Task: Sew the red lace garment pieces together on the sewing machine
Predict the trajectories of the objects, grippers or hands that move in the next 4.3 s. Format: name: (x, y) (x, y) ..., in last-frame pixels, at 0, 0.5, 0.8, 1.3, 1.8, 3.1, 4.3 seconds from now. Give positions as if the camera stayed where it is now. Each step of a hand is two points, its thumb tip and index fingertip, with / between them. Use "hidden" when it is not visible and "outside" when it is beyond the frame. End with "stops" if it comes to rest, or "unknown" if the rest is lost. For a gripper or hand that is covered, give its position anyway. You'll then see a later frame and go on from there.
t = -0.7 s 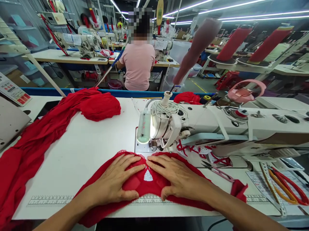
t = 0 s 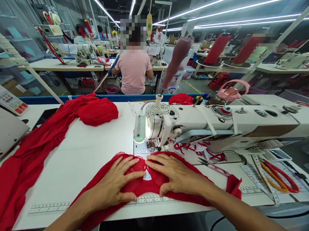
red lace bra-shaped garment piece: (148, 180) (142, 178) (142, 181) (141, 184) (140, 180) (140, 182) (148, 179)
left hand: (136, 196)/(145, 172) (147, 210)/(146, 192) (142, 210)/(145, 196) (137, 205)/(142, 191) (135, 188)/(139, 177) (130, 198)/(138, 190) (137, 184)/(140, 163)
right hand: (159, 193)/(145, 163) (142, 178)/(142, 182) (142, 172)/(144, 178) (139, 164)/(143, 167) (138, 160)/(140, 165) (141, 162)/(141, 166) (153, 188)/(147, 163)

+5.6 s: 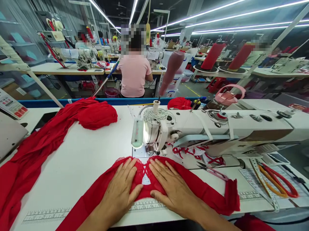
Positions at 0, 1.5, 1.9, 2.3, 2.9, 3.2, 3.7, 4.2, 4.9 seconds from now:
red lace bra-shaped garment piece: (146, 184) (145, 176) stops
left hand: (140, 181)/(141, 166) (139, 179)/(138, 158) (140, 179)/(138, 157) (140, 180)/(139, 158) (140, 181)/(139, 158) (139, 181)/(138, 158) (137, 179)/(146, 164) stops
right hand: (151, 191)/(147, 165) (153, 186)/(149, 161) stops

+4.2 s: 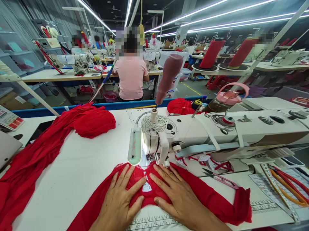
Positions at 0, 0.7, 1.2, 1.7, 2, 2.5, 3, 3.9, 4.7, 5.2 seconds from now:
left hand: (136, 192)/(146, 176) (137, 192)/(146, 176) (140, 194)/(137, 168) (139, 193)/(140, 171) (138, 193)/(143, 178) (138, 193)/(143, 180) (138, 193)/(140, 184) (138, 178)/(137, 183) (134, 178)/(138, 179) (136, 191)/(144, 184)

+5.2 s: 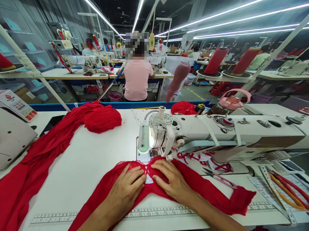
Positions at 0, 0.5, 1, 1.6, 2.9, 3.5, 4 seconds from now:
left hand: (139, 182)/(147, 177) (138, 182)/(146, 177) (140, 185)/(149, 175) (140, 185)/(148, 177) (142, 191)/(142, 165) stops
right hand: (156, 175)/(150, 171) (155, 184)/(151, 168) (155, 184)/(152, 168) (155, 184)/(151, 169) (154, 193)/(149, 168) stops

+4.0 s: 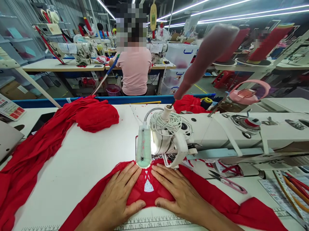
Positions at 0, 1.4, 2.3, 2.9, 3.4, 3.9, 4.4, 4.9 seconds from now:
red lace bra-shaped garment piece: (149, 189) (149, 190) (148, 190) (151, 189) (146, 230) outside outside outside
left hand: (140, 198)/(141, 169) (140, 197)/(142, 169) (140, 196)/(142, 169) (141, 190)/(139, 161) (132, 197)/(140, 202) outside/(126, 228) outside outside

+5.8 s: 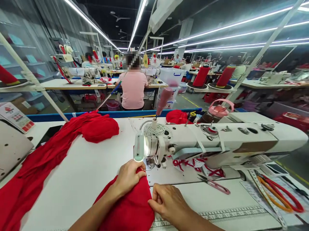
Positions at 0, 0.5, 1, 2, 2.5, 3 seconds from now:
red lace bra-shaped garment piece: (129, 204) (125, 198) (126, 191) (129, 192) (129, 193) (127, 190)
left hand: (143, 171)/(145, 171) (142, 189)/(147, 178) (147, 181)/(148, 174) (146, 178)/(148, 172) (144, 176)/(149, 176) (142, 177)/(148, 178)
right hand: (153, 202)/(154, 201) (149, 200)/(145, 184) (152, 189)/(146, 173) (154, 186)/(150, 180) (160, 183)/(154, 189) (164, 183)/(150, 178)

